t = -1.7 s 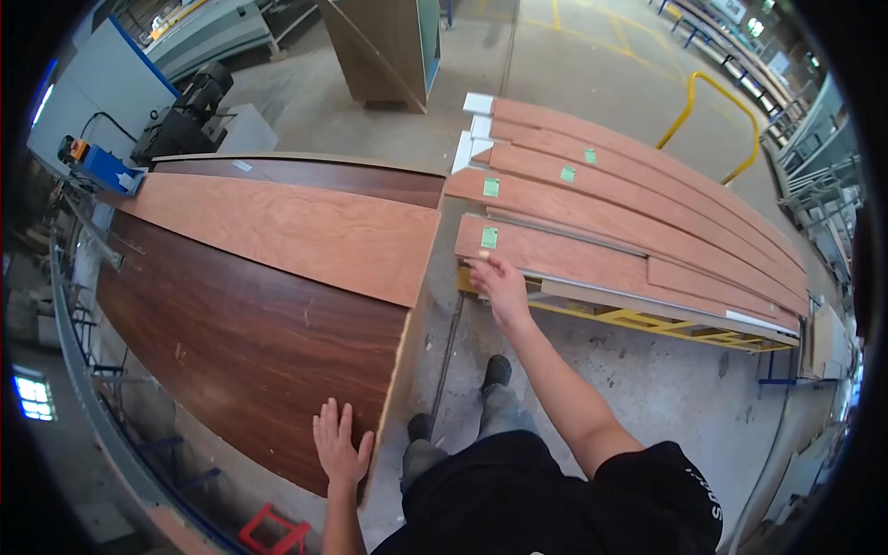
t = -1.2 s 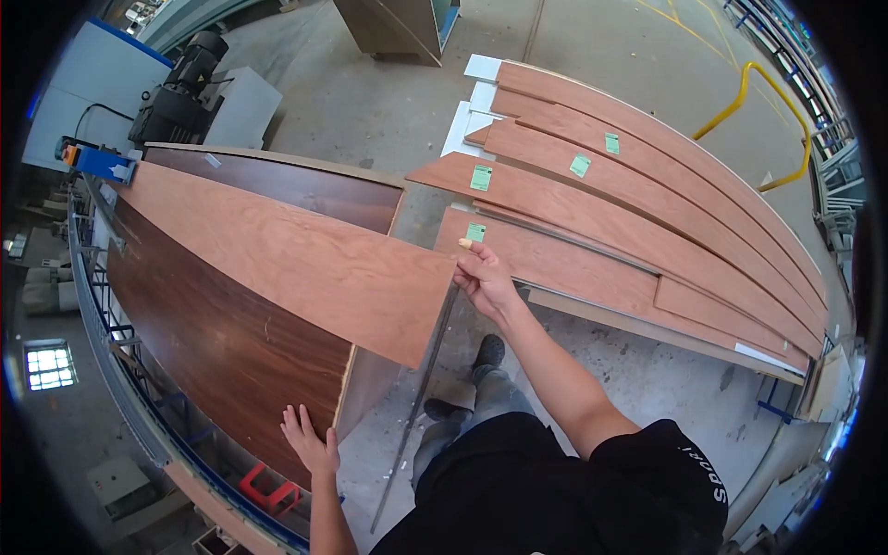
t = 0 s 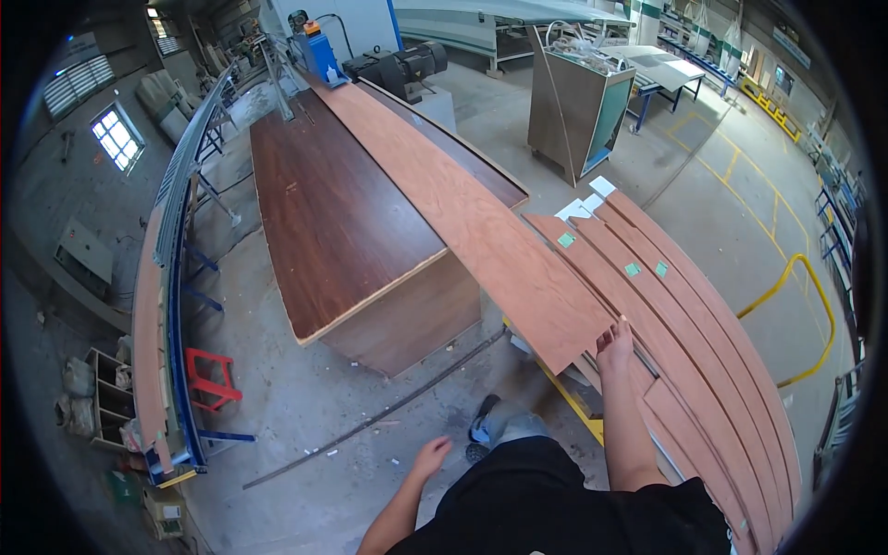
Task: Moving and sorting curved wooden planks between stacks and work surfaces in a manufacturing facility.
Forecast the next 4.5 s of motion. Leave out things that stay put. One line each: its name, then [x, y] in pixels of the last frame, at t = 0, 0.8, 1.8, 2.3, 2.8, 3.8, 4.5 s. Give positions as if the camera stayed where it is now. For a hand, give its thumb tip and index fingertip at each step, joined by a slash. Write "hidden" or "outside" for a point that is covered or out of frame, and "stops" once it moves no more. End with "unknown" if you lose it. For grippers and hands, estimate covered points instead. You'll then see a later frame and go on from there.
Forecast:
long reddish wooden plank: [444, 197] [508, 264] [593, 342] [566, 323] [583, 331] [644, 401] [639, 447]
left hand: [450, 444]/[448, 438] [440, 471]/[438, 467] [566, 460]/[564, 452] [574, 405]/[577, 399] [593, 386]/[602, 378] [605, 431]/[631, 414] [523, 373]/[561, 380]
right hand: [619, 319]/[621, 313] [644, 378]/[643, 373] [681, 430]/[684, 421] [686, 438]/[684, 430] [708, 451]/[698, 444] unknown

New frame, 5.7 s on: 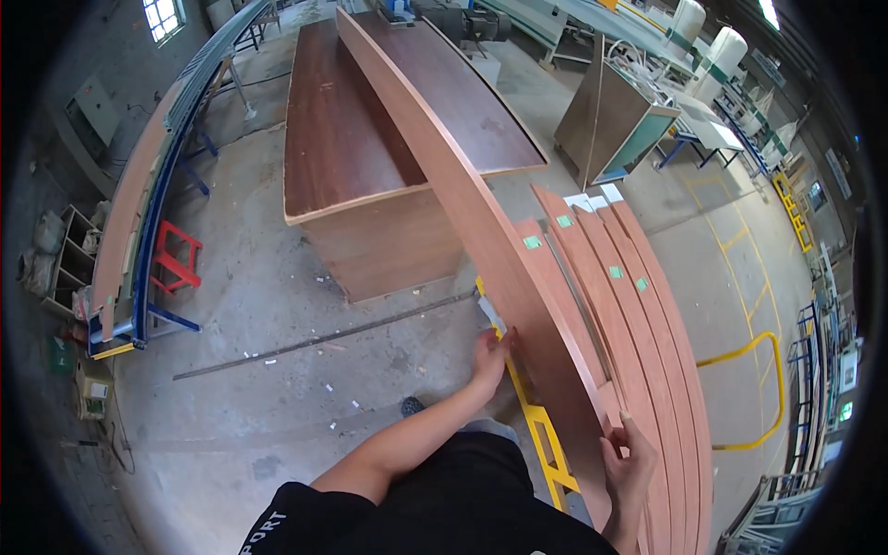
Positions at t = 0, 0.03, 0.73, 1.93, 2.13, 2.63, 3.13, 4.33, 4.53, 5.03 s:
long reddish wooden plank: [493, 250] [488, 245] [447, 167] [405, 105] [389, 96] [353, 67] [331, 42] [314, 24] stops
left hand: [506, 327]/[506, 330] [501, 322]/[493, 321] [484, 216]/[495, 188] [408, 93]/[408, 90] [395, 89]/[395, 86] [350, 55]/[350, 52] [324, 34]/[324, 32] [305, 22]/[307, 22] stops
right hand: [606, 444]/[623, 411] [604, 439]/[620, 409] [566, 370]/[580, 340] [521, 230]/[541, 228] [477, 179]/[499, 171] [380, 78]/[393, 73] [338, 46]/[347, 42] [328, 41]/[338, 39] stops

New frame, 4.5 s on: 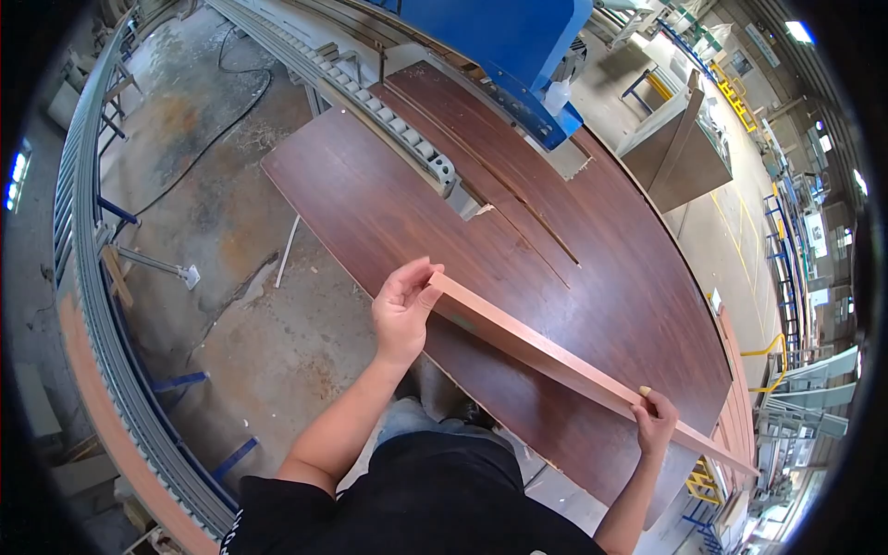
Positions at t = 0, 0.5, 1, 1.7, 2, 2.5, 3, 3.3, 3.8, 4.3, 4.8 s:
left hand: [436, 284]/[431, 272] [434, 285]/[426, 277] [434, 285]/[424, 279] [406, 260]/[417, 271] [413, 274]/[413, 276] [433, 286]/[436, 273] [432, 284]/[430, 268] [431, 284]/[436, 270] [427, 285]/[423, 280] stops

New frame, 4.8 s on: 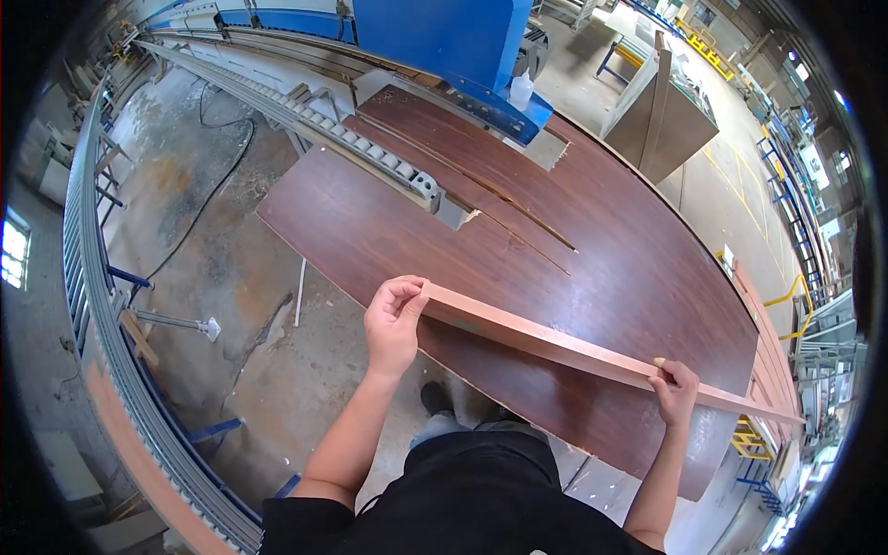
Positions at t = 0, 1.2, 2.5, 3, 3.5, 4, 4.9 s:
long reddish wooden plank: [627, 370] [674, 386] stops
left hand: [423, 295]/[416, 290] [405, 289]/[406, 284] [397, 281]/[388, 272] [399, 284]/[385, 264] [400, 284]/[388, 261] [392, 283]/[377, 264] [396, 280]/[382, 252]

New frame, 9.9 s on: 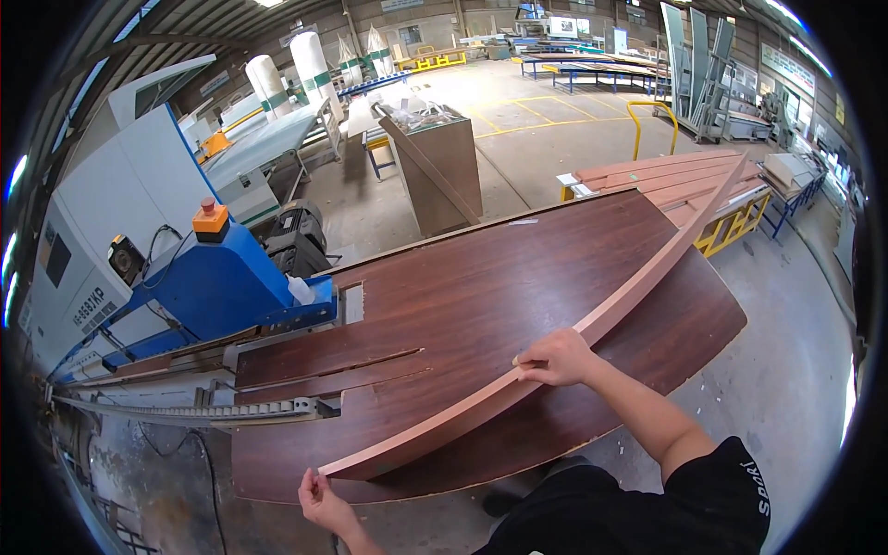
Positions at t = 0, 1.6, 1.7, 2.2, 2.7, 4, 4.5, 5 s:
long reddish wooden plank: [555, 352] [632, 294] [629, 305] [601, 350] [585, 405] outside hidden hidden
left hand: [318, 475]/[308, 469] [398, 536]/[382, 535] [449, 529]/[435, 530] [508, 486]/[500, 476] [523, 481]/[532, 434] unknown
right hand: [524, 377]/[527, 364] [651, 276]/[661, 260] [647, 289]/[660, 272] [624, 330]/[639, 310] [631, 363]/[648, 337] unknown

